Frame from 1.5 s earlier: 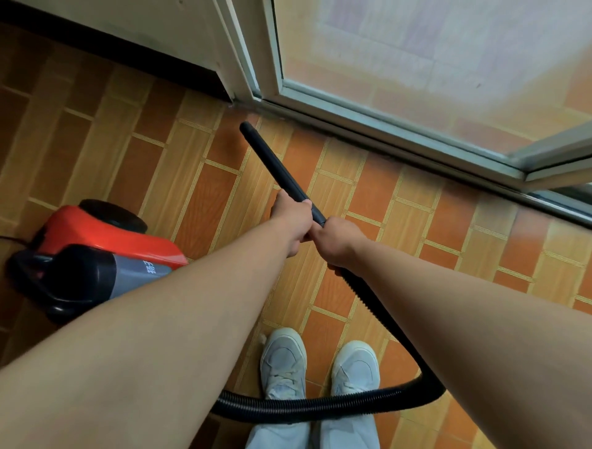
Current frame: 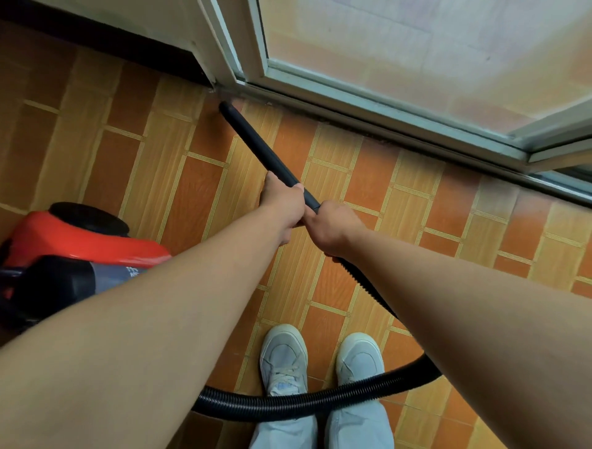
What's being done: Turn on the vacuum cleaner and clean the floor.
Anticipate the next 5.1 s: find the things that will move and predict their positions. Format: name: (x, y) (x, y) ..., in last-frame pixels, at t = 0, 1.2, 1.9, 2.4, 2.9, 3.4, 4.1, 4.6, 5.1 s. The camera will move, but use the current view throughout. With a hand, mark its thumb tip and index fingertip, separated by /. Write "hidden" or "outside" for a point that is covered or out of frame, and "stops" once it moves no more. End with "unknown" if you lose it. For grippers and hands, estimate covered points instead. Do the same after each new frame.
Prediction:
black vacuum wand with ribbed hose: (310, 201) (526, 323) outside outside outside outside outside outside outside
left hand: (299, 188)/(281, 174) (526, 304)/(525, 289) outside outside outside outside outside outside outside
right hand: (300, 201)/(316, 233) (519, 322)/(505, 353) outside outside outside outside outside outside/(584, 306) outside

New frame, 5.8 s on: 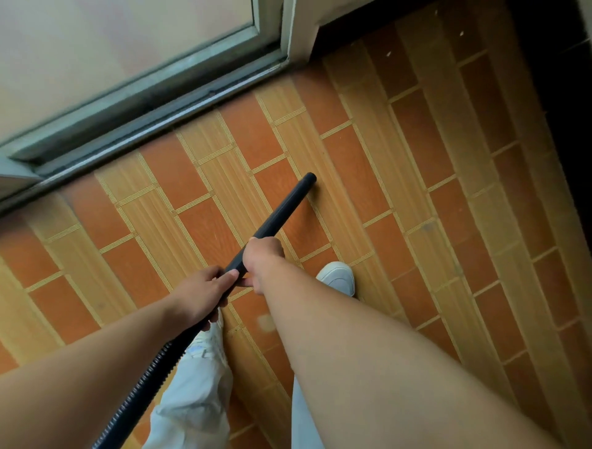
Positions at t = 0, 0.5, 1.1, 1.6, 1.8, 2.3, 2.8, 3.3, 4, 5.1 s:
black vacuum wand with ribbed hose: (236, 267) (251, 240) (290, 181) (305, 179) (301, 177) (299, 165) (309, 154) (321, 154) (316, 171) (369, 151)
left hand: (237, 271)/(233, 288) (251, 244)/(244, 263) (297, 184)/(290, 202) (313, 180)/(306, 188) (311, 179)/(303, 184) (303, 171)/(294, 145) (314, 159)/(305, 132) (325, 160)/(315, 135) (326, 178)/(313, 152) (381, 159)/(368, 135)
right hand: (254, 244)/(254, 248) (264, 215)/(262, 225) (302, 151)/(302, 164) (316, 151)/(317, 162) (313, 148)/(314, 159) (303, 138)/(306, 147) (314, 125)/(316, 131) (324, 127)/(325, 133) (312, 142)/(313, 147) (371, 127)/(370, 132)

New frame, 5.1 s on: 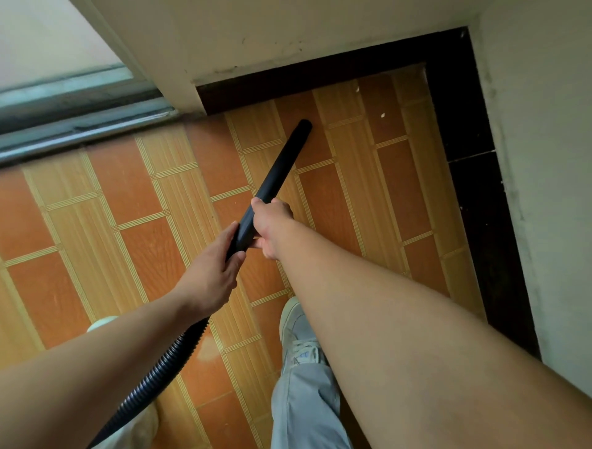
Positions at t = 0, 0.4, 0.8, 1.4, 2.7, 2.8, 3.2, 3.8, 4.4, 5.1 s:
black vacuum wand with ribbed hose: (244, 233) (265, 216) (290, 199) (305, 197) (358, 182) (362, 177) (369, 163) (371, 208) (378, 226) (377, 234)
left hand: (244, 252)/(239, 218) (269, 227)/(264, 197) (295, 209)/(289, 180) (311, 210)/(304, 180) (365, 192)/(362, 168) (369, 186)/(365, 162) (376, 169)/(376, 147) (376, 216)/(375, 190) (383, 235)/(383, 205) (379, 246)/(376, 221)
right hand: (254, 204)/(261, 206) (278, 186)/(281, 190) (299, 168)/(299, 174) (316, 168)/(315, 173) (369, 152)/(365, 163) (373, 148)/(368, 159) (380, 134)/(375, 152) (387, 175)/(380, 187) (400, 193)/(389, 202) (398, 199)/(387, 208)

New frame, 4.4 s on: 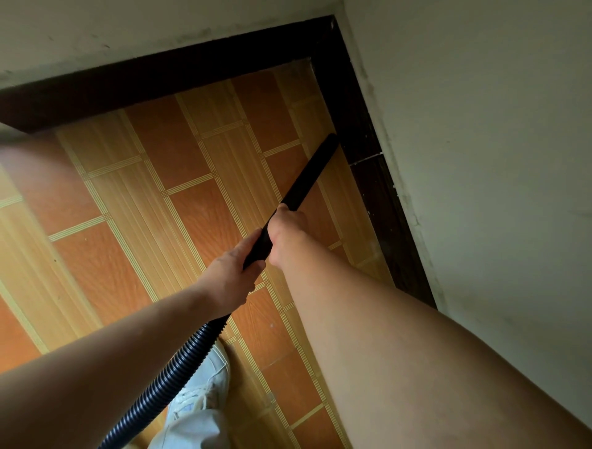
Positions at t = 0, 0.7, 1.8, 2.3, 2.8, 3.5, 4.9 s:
black vacuum wand with ribbed hose: (260, 249) (260, 258) (243, 244) (239, 209) (235, 196) (230, 206) (213, 235)
left hand: (261, 261)/(262, 225) (257, 275)/(258, 243) (245, 255)/(242, 244) (244, 219)/(242, 214) (240, 206)/(240, 203) (231, 218)/(228, 194) (218, 253)/(211, 250)
right hand: (281, 208)/(277, 217) (282, 215)/(276, 225) (258, 204)/(273, 205) (252, 178)/(273, 171) (244, 166)/(266, 160) (230, 180)/(259, 144) (207, 195)/(223, 155)

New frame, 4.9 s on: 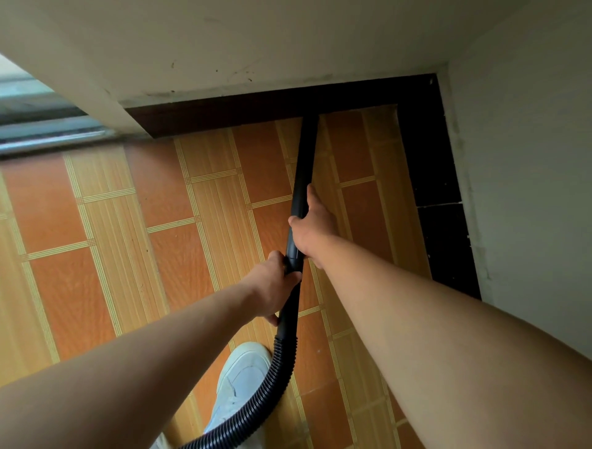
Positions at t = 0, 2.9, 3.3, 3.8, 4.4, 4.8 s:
black vacuum wand with ribbed hose: (294, 255) (242, 285) (224, 293) (266, 288) (238, 297) (56, 337)
left hand: (299, 272)/(289, 268) (253, 306)/(242, 303) (240, 315)/(232, 313) (273, 308)/(265, 308) (249, 318)/(243, 322) (97, 351)/(105, 346)
right hand: (295, 216)/(313, 183) (228, 248)/(227, 195) (204, 257)/(197, 203) (259, 247)/(265, 193) (217, 247)/(233, 214) outside

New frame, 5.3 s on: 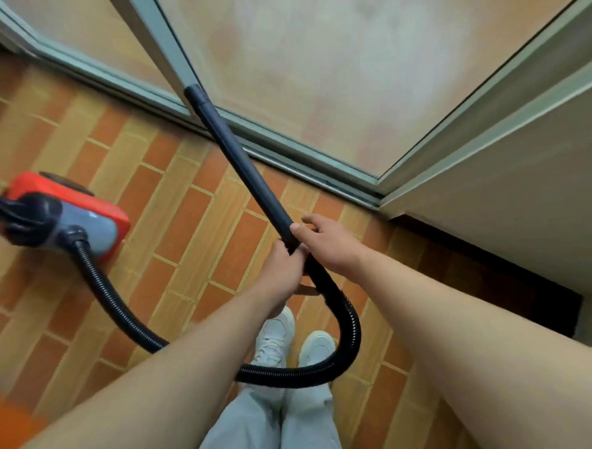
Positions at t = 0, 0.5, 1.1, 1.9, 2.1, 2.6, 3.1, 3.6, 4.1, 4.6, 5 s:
black vacuum wand with ribbed hose: (292, 243) (162, 203) (31, 164) outside outside outside outside outside outside outside outside
left hand: (308, 242)/(306, 244) (157, 190)/(172, 201) (15, 141)/(47, 161) outside outside outside outside outside outside outside outside
right hand: (291, 222)/(298, 216) (160, 220)/(172, 209) (20, 177)/(47, 167) outside outside outside outside outside outside outside outside

